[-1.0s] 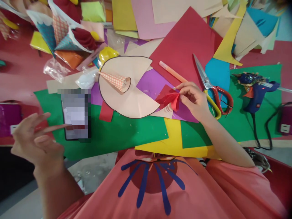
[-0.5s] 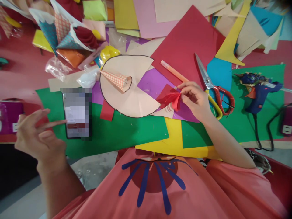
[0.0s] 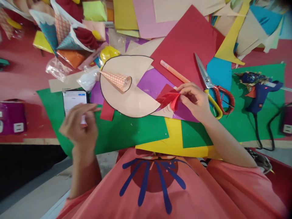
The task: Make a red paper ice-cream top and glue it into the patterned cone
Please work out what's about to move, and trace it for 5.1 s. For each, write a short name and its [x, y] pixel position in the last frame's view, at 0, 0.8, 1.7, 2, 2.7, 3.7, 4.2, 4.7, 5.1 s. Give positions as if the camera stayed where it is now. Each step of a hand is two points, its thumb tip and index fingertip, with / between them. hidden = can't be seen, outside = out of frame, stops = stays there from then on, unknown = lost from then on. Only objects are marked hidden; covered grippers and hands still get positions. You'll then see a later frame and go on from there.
red folded paper ice-cream top: [172, 100] [170, 96] [168, 95] [169, 97] [168, 94] [174, 93] stops
orange checked paper cone: [120, 81] [120, 81] [120, 81] [120, 81] [120, 81] [120, 76] [139, 81] [159, 86] [156, 82]
blue hot glue gun: [259, 90] [259, 90] [259, 90] [259, 90] [259, 90] [259, 90] [263, 88] [256, 78] [240, 57]
left hand: [88, 115]/[96, 101] [176, 102]/[176, 90] [167, 93]/[169, 91] [168, 95]/[169, 95] [173, 104]/[171, 88] [119, 84]/[122, 72] unknown
right hand: [179, 96]/[179, 97] [176, 94]/[178, 97] [172, 93]/[173, 94] [171, 95]/[172, 97] [175, 92]/[175, 95] [255, 104]/[255, 97] [245, 102]/[255, 101] unknown

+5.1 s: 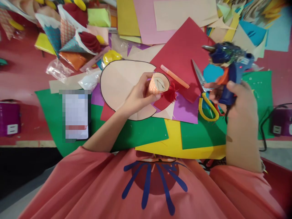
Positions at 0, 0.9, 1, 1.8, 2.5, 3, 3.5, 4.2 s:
orange checked paper cone: [157, 85] [161, 87] [161, 88] stops
blue hot glue gun: [233, 66] [209, 84] [207, 87] stops
left hand: [161, 96]/[159, 81] [163, 95]/[161, 85] [163, 95]/[161, 86] [164, 93]/[163, 87] [162, 89]/[163, 88] [157, 84]/[157, 98] unknown
right hand: [220, 85]/[218, 83] [192, 95]/[191, 97] [187, 95]/[188, 98] [186, 95]/[190, 102] stops

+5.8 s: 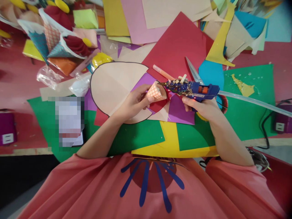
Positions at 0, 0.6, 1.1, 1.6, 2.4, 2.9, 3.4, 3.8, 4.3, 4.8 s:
orange checked paper cone: [155, 93] [155, 92] [153, 91] [153, 91] [153, 93] [153, 95] [153, 96] [151, 92] [145, 84] [143, 86]
blue hot glue gun: [196, 90] [196, 89] [196, 90] [197, 90] [196, 91] [195, 91] [195, 92] [223, 74] [254, 98] [253, 99]
left hand: [157, 97]/[158, 92] [149, 89]/[157, 91] [154, 98]/[154, 89] [153, 94]/[157, 89] [147, 88]/[154, 95] [150, 86]/[157, 95] [149, 87]/[151, 98] [141, 82]/[149, 90] [147, 88]/[148, 85] [149, 93]/[142, 82]
right hand: [179, 97]/[185, 103] [178, 97]/[184, 103] [179, 97]/[185, 103] [180, 97]/[185, 103] [179, 98]/[185, 104] [178, 98]/[185, 107] [178, 99]/[185, 108] [209, 86]/[205, 83] [251, 95]/[253, 105] unknown

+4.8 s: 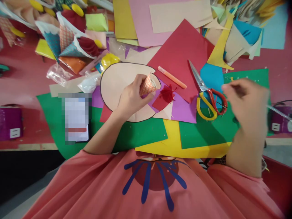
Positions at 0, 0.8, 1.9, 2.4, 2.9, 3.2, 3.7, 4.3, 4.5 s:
red folded paper ice-cream top: [168, 94] [169, 94] [171, 95] [173, 95] [173, 91] [173, 91] [173, 91] [171, 93] [170, 93]
orange checked paper cone: [148, 86] [150, 87] [157, 94] stops
left hand: [154, 92]/[148, 82] [155, 95]/[149, 82] [157, 101]/[157, 88] [160, 103]/[159, 90] [157, 101]/[157, 88] [157, 101]/[157, 88] [157, 100]/[156, 87] [158, 101]/[158, 89] [158, 102]/[158, 89]

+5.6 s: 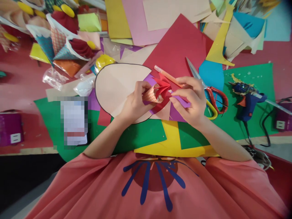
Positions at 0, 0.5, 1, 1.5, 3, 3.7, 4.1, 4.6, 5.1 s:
left hand: [158, 101]/[149, 89] [158, 98]/[148, 87] [157, 100]/[157, 86] [158, 100]/[155, 85] [159, 99]/[155, 85] [164, 103]/[160, 89] [164, 102]/[160, 89] stops
right hand: [172, 98]/[169, 96] [163, 102]/[164, 101] [167, 94]/[162, 96] [167, 96]/[162, 99] [173, 93]/[167, 95] [167, 94]/[164, 96] [167, 95]/[165, 100] [174, 91]/[170, 94] [172, 93]/[170, 94]

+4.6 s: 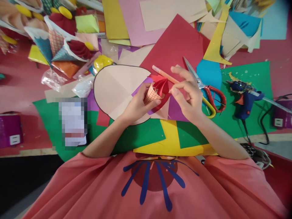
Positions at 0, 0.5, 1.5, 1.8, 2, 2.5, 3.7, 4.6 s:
orange checked paper cone: [152, 94] [152, 95] [154, 95] [153, 95] [154, 95] [156, 97] stops
left hand: [161, 100]/[157, 87] [160, 100]/[157, 88] [162, 98]/[160, 93] [162, 96]/[159, 93] [161, 95]/[160, 93] [157, 95]/[159, 98] [161, 97]/[161, 98] [160, 95]/[161, 97]
right hand: [171, 91]/[168, 93] [169, 92]/[167, 93] [166, 95]/[163, 98] [166, 95]/[163, 97] [173, 89]/[170, 90] [170, 92]/[166, 92] [169, 92]/[167, 97] [166, 94]/[167, 99]

